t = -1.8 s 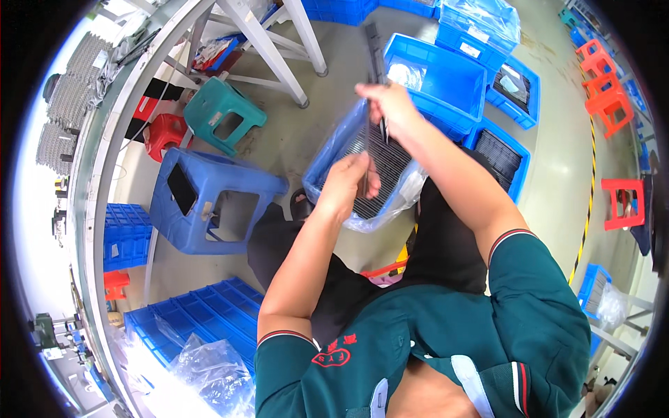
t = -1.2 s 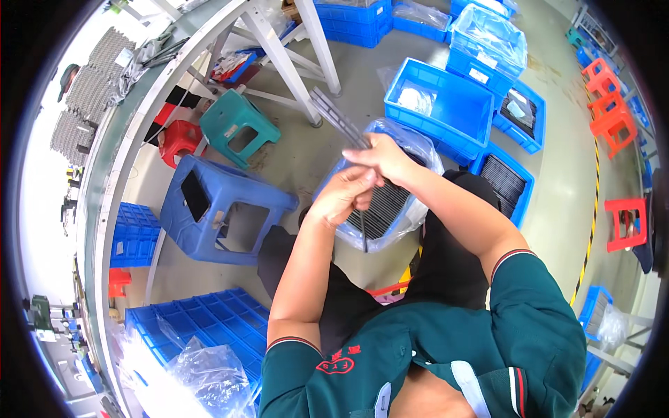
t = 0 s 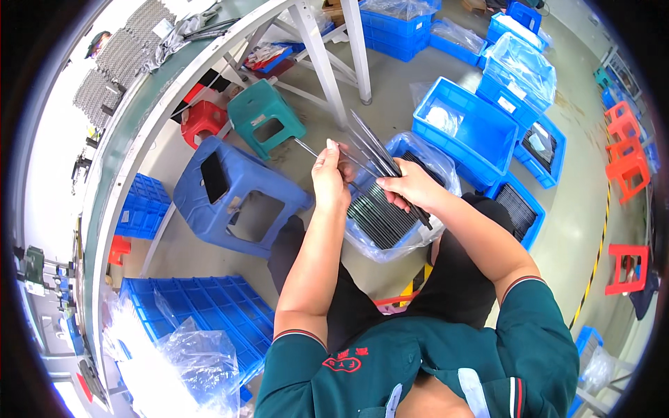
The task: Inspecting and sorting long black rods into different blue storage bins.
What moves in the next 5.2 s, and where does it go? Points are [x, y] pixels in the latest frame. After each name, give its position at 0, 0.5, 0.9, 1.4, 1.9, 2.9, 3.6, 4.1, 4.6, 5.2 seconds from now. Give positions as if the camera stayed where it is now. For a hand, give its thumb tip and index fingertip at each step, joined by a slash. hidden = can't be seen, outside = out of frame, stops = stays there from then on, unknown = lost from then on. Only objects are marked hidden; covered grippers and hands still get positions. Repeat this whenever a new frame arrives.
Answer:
bundle of long black rods: [391, 171] [403, 140] [428, 127] [396, 150] [399, 160] [403, 147] [406, 151] [398, 157] [396, 174] [406, 150]
bundle of long black rods: [332, 170] [363, 179] [387, 220] [387, 210] [351, 190] [387, 205] [384, 206] [360, 190] [354, 181] [367, 185]
left hand: [330, 141]/[344, 150] [354, 148]/[366, 159] [404, 187]/[405, 205] [384, 169]/[395, 185] [333, 149]/[347, 157] [382, 162]/[389, 179] [384, 168]/[395, 186] [347, 151]/[359, 163] [336, 145]/[351, 153] [358, 149]/[367, 163]
right hand: [381, 180]/[388, 182] [390, 153]/[394, 153] [412, 119]/[417, 132] [384, 155]/[391, 167] [385, 169]/[393, 172] [386, 148]/[387, 157] [387, 145]/[395, 159] [382, 158]/[388, 162] [383, 177]/[390, 177] [388, 149]/[393, 153]

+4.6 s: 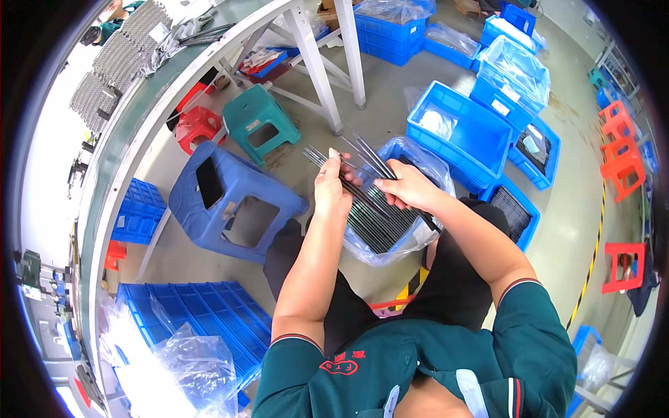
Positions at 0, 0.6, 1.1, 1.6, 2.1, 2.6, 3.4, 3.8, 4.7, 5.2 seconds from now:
bundle of long black rods: [391, 179] [401, 154] [444, 127] [383, 154] [393, 173] [396, 183] [401, 150] [396, 153] [399, 152] [403, 143]
bundle of long black rods: [349, 186] [362, 190] [380, 225] [379, 211] [343, 188] [357, 186] [374, 207] [376, 210] [374, 200] [382, 206]
left hand: [331, 150]/[346, 158] [353, 153]/[361, 168] [395, 187]/[394, 206] [372, 168]/[383, 184] [325, 150]/[338, 159] [355, 154]/[365, 165] [362, 157]/[371, 175] [381, 167]/[389, 184] [369, 159]/[380, 174] [382, 165]/[391, 181]
right hand: [378, 182]/[385, 181] [383, 154]/[388, 157] [430, 111]/[434, 124] [370, 160]/[376, 166] [377, 171]/[382, 175] [377, 177]/[383, 184] [381, 150]/[386, 159] [379, 152]/[387, 162] [382, 145]/[379, 157] [382, 141]/[390, 152]

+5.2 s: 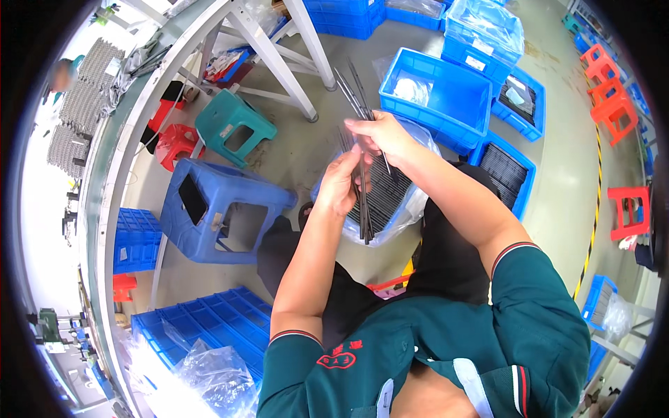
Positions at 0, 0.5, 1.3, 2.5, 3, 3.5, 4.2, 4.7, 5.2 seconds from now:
bundle of long black rods: [369, 119] [366, 119] [363, 125] [410, 98] [344, 132] [359, 159] [365, 159] [362, 159] [364, 172]
bundle of long black rods: [361, 188] [357, 182] [347, 181] [350, 194] [354, 196] [315, 174] [332, 174] [327, 171] [322, 172]
left hand: [352, 146]/[365, 161] [340, 142]/[354, 155] [344, 146]/[352, 159] [339, 154]/[354, 171] [341, 152]/[355, 165] [287, 144]/[303, 147] [307, 140]/[324, 145] [306, 139]/[320, 148] [304, 142]/[318, 148]
right hand: [347, 122]/[358, 131] [346, 120]/[349, 131] [342, 129]/[342, 138] [394, 73]/[397, 87] [333, 142]/[342, 142] [345, 156]/[352, 162] [346, 156]/[356, 160] [341, 157]/[347, 163] [343, 163]/[342, 170]

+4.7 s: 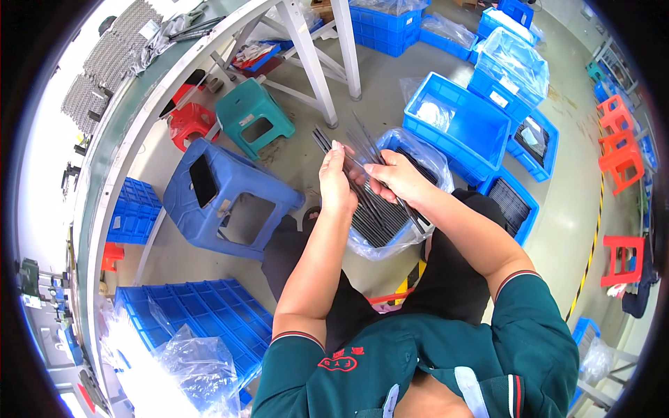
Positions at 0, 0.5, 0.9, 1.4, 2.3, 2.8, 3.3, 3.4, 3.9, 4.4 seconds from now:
bundle of long black rods: [387, 172] [387, 185] [389, 181] [391, 178] [387, 178] [389, 178] [382, 182] [385, 180] [383, 179] [389, 189]
bundle of long black rods: [350, 178] [344, 178] [345, 179] [343, 174] [347, 175] [353, 179] [346, 177] [350, 176] [347, 172] [295, 162]
left hand: [336, 142]/[348, 154] [332, 145]/[345, 154] [333, 144]/[349, 152] [335, 142]/[349, 151] [328, 141]/[344, 148] [342, 146]/[357, 154] [331, 142]/[345, 153] [334, 141]/[348, 153] [327, 140]/[342, 151] [271, 138]/[284, 145]
right hand: [367, 167]/[371, 173] [368, 173]/[365, 180] [372, 173]/[374, 178] [374, 171]/[374, 177] [369, 173]/[365, 178] [369, 169]/[368, 176] [366, 176]/[362, 179] [366, 175]/[362, 178] [363, 172]/[358, 175] [370, 182]/[374, 185]

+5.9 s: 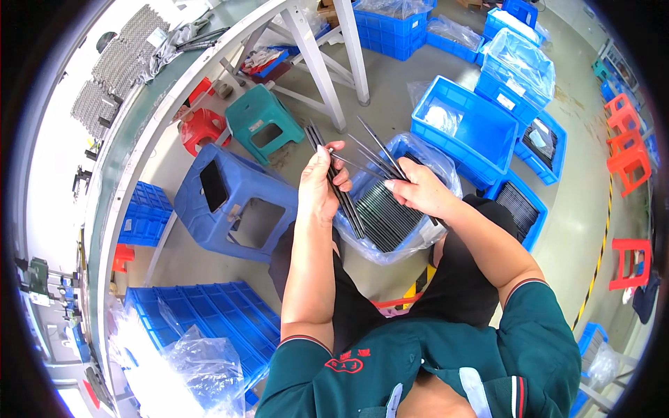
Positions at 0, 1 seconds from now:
bundle of long black rods: [334, 180] [350, 179]
left hand: [320, 147]/[339, 146] [338, 150]/[355, 154]

